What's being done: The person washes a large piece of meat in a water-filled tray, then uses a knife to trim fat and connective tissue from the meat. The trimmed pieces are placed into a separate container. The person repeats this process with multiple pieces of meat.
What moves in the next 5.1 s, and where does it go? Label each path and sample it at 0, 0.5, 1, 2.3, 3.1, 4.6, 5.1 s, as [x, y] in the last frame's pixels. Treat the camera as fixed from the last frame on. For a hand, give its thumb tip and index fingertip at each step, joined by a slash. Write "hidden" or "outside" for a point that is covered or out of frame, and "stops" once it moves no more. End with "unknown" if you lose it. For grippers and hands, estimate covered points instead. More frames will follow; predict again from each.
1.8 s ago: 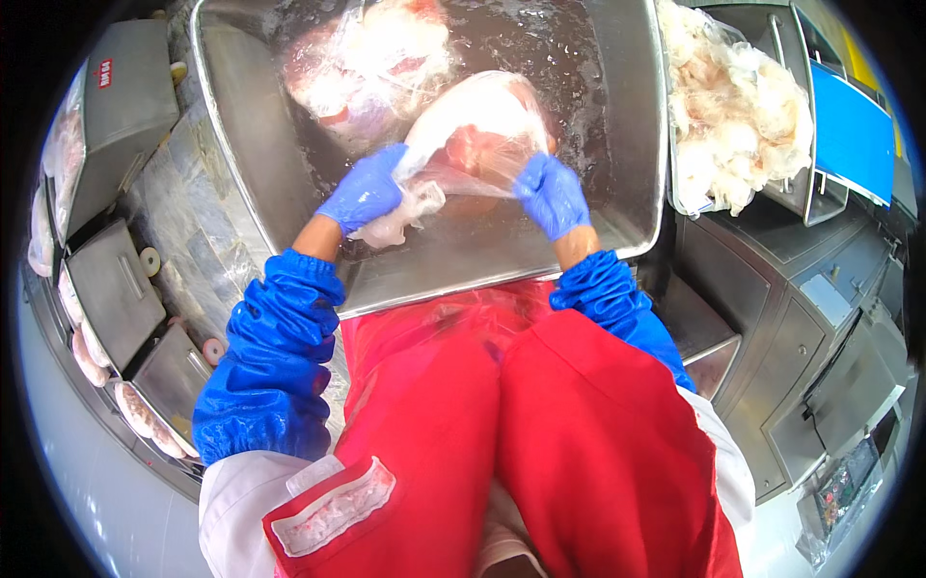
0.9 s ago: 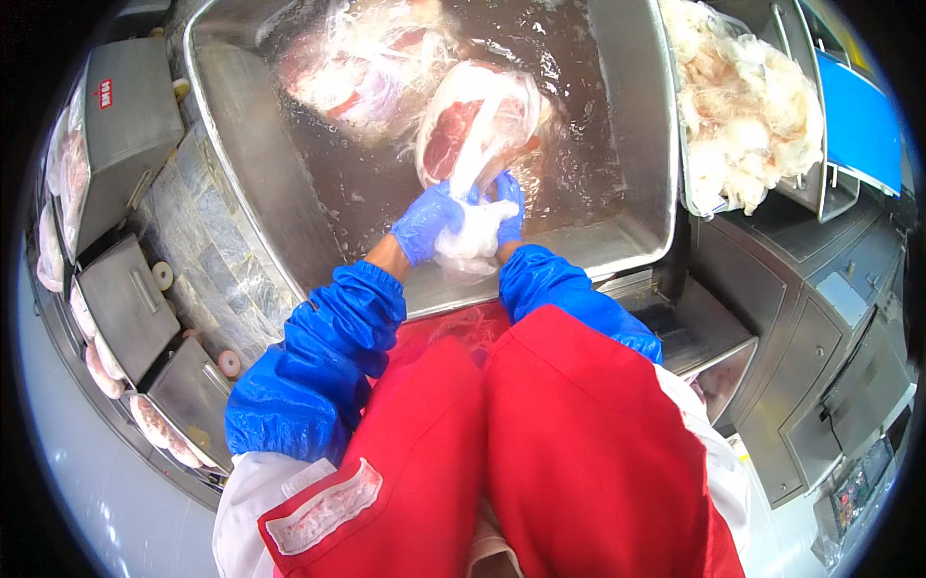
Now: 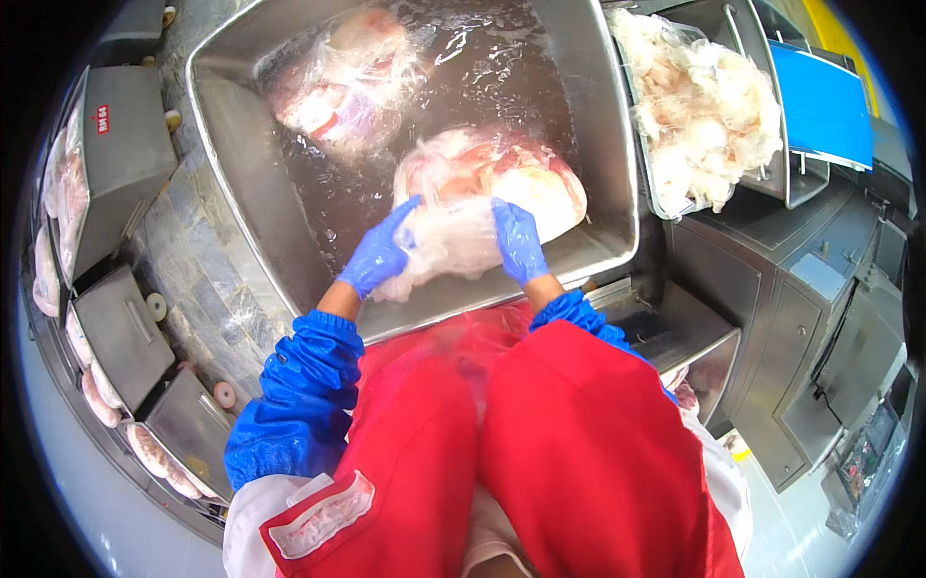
large raw pork leg with white fat: [492, 185] [495, 185] [450, 188] [388, 200] [427, 192] [449, 182] [477, 187]
clear plastic wrap: [446, 246] [440, 293] [428, 271] [360, 272] [375, 231] [423, 248] [397, 290]
left hand: [407, 249]/[420, 199] [477, 263]/[484, 200] [424, 260]/[432, 245] [352, 279]/[353, 258] [361, 253]/[376, 251] [420, 198]/[441, 199] [377, 228]/[400, 238]
right hand: [497, 210]/[488, 206] [453, 244]/[459, 236] [453, 218]/[461, 201] [449, 206]/[448, 210] [360, 277]/[362, 274] [447, 235]/[446, 227] [415, 255]/[408, 247]

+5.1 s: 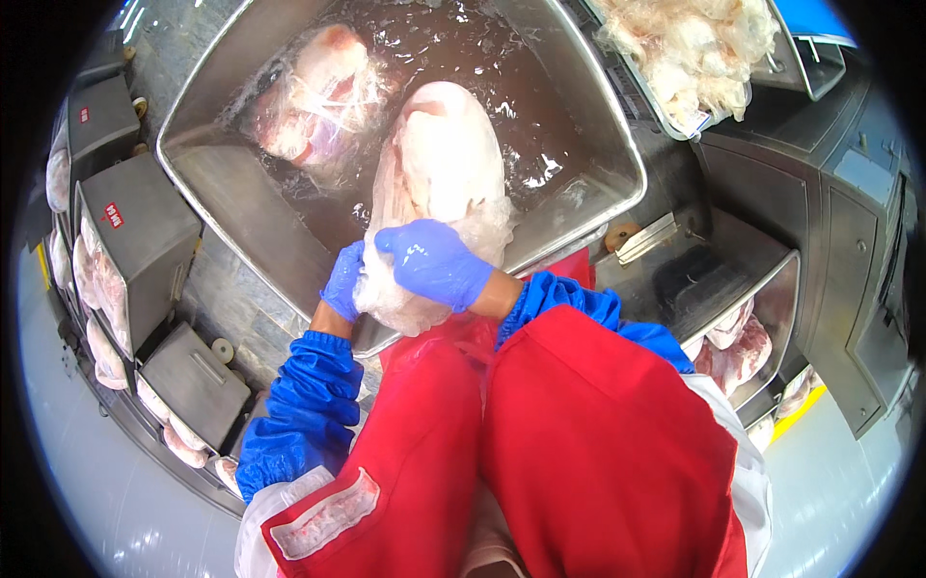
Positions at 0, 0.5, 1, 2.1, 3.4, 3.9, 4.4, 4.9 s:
large raw pork leg with white fat: [441, 166] [458, 154] [435, 150] [741, 517] [690, 357] [674, 355] [712, 361] [712, 361]
clear plastic wrap: [401, 289] [435, 258] [439, 253] [621, 486] [641, 348] [648, 356] hidden hidden
black-handled knife: hidden hidden hidden hidden hidden [902, 329] [902, 329] [907, 278]
left hand: [365, 236]/[391, 238] [429, 226]/[443, 226] [424, 235]/[435, 224] [640, 457]/[654, 434] [661, 334]/[666, 320] [409, 280]/[406, 279] [381, 274]/[374, 273] [371, 237]/[366, 236]
right hand: [388, 256]/[383, 250] [424, 241]/[424, 229] [464, 210]/[451, 203] [688, 493]/[703, 481] [670, 354]/[672, 347] [702, 337]/[717, 333] [684, 311]/[688, 297] [889, 269]/[891, 266]

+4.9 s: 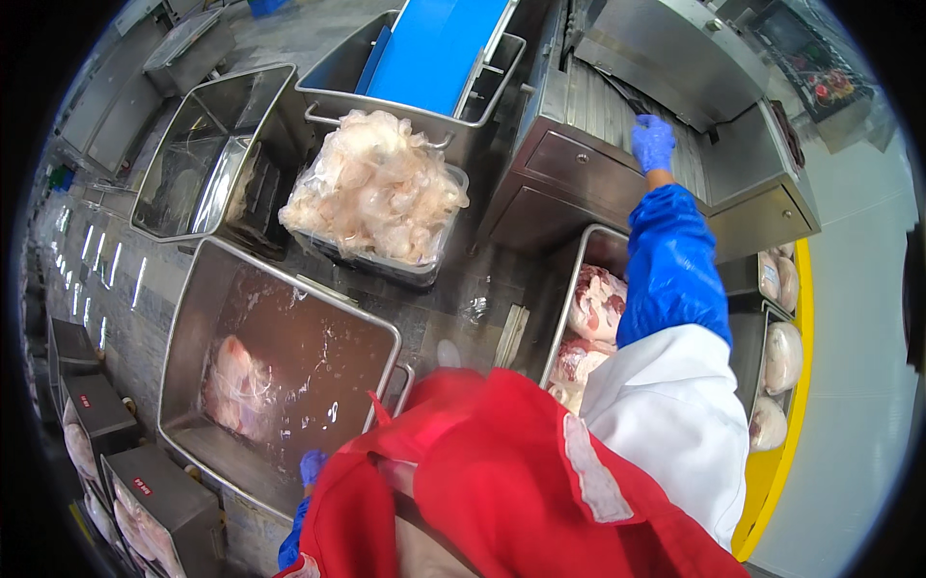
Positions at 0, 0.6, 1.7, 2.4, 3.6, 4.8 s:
large raw pork leg with white fat: [579, 368] [579, 368] [594, 388] [598, 398] [586, 378] [566, 363]
clear plastic wrap: hidden hidden [571, 435] [541, 434] [529, 418] [549, 415]
black-handled knife: [637, 104] [655, 154] [672, 461] [670, 437] [665, 421] [622, 402]
left hand: [322, 456]/[320, 456] [322, 427]/[324, 429] [603, 415]/[610, 402] [553, 422]/[548, 424] [529, 409]/[523, 401] [546, 385]/[541, 384]
right hand: [637, 126]/[641, 119] [640, 183]/[647, 184] [645, 484]/[648, 479] [655, 469]/[659, 459] [664, 445]/[656, 422] [618, 417]/[614, 401]

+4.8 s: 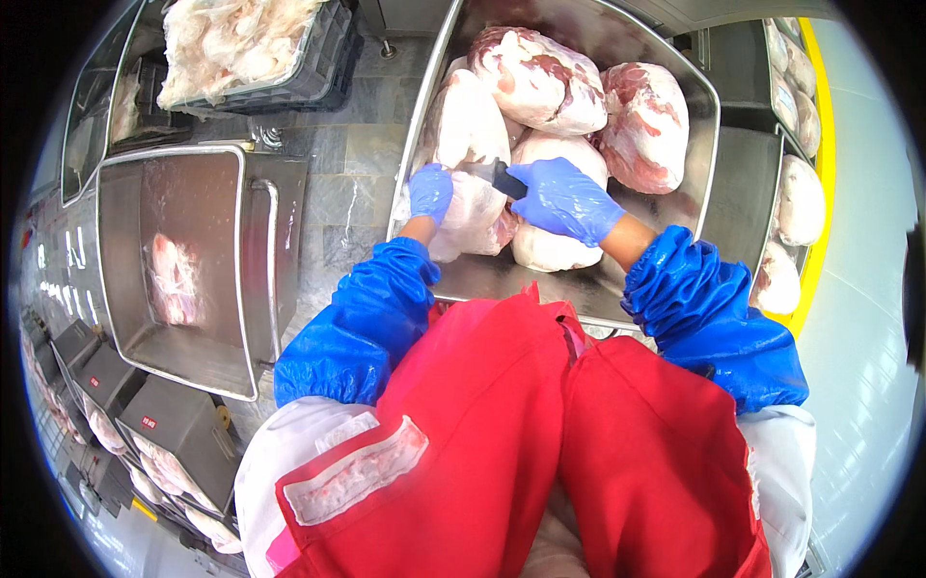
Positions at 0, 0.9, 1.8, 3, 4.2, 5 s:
black-handled knife: [495, 173] [520, 166] [532, 177] [532, 173] [526, 167] [517, 169]
left hand: [443, 178]/[440, 177] [437, 176]/[440, 176] [435, 183]/[437, 186] [429, 187]/[436, 189] [422, 197]/[426, 199] [423, 209]/[421, 203]
right hand: [517, 210]/[513, 185] [559, 199]/[561, 189] [580, 199]/[559, 168] [582, 189]/[553, 164] [572, 173]/[542, 159] [549, 179]/[529, 166]

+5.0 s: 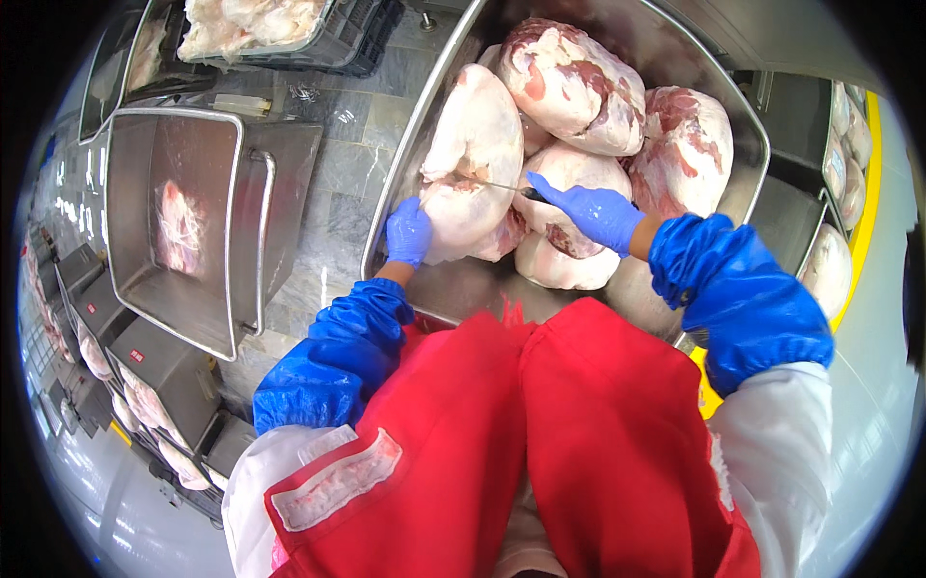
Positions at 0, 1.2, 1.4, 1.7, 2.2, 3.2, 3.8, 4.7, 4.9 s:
black-handled knife: [521, 189] [493, 182] [507, 187] [509, 183] [528, 198] [497, 222] [488, 181] [491, 179] [495, 179]
left hand: [418, 209]/[418, 201] [430, 213]/[428, 212] [429, 211]/[429, 208] [428, 211]/[429, 205] [437, 205]/[438, 196] [429, 203]/[432, 199] [427, 177]/[430, 175] [419, 161]/[422, 171] [421, 168]/[421, 176]
right hand: [554, 208]/[536, 187] [526, 200]/[510, 181] [553, 213]/[516, 179] [547, 203]/[519, 174] [572, 238]/[549, 195] [516, 272]/[521, 219] [533, 200]/[518, 188] [557, 219]/[529, 191] [548, 221]/[524, 198]

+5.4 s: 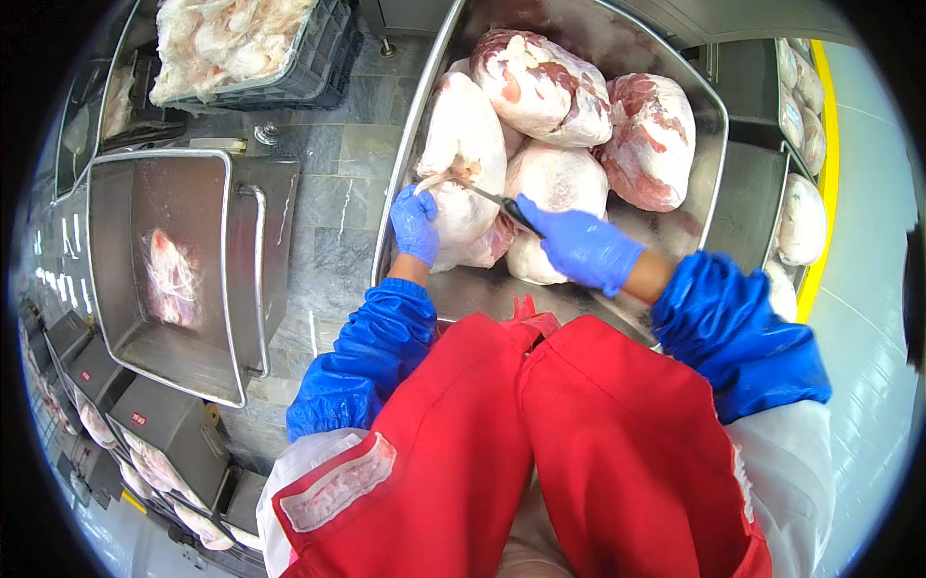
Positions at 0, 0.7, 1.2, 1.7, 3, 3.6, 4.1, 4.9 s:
black-handled knife: [503, 204] [485, 214] [513, 189] [485, 222] [502, 176] [475, 158] [489, 213] [489, 229]
left hand: [420, 194]/[422, 200] [425, 208]/[424, 209] [421, 217]/[425, 219] [422, 221]/[424, 224] [419, 203]/[419, 193] [427, 219]/[427, 207] stops
right hand: [550, 242]/[532, 211] [513, 259]/[511, 221] [558, 227]/[546, 215] [503, 269]/[507, 225] [555, 200]/[538, 193] [532, 147]/[488, 146] [525, 260]/[517, 208] [511, 280]/[515, 224]

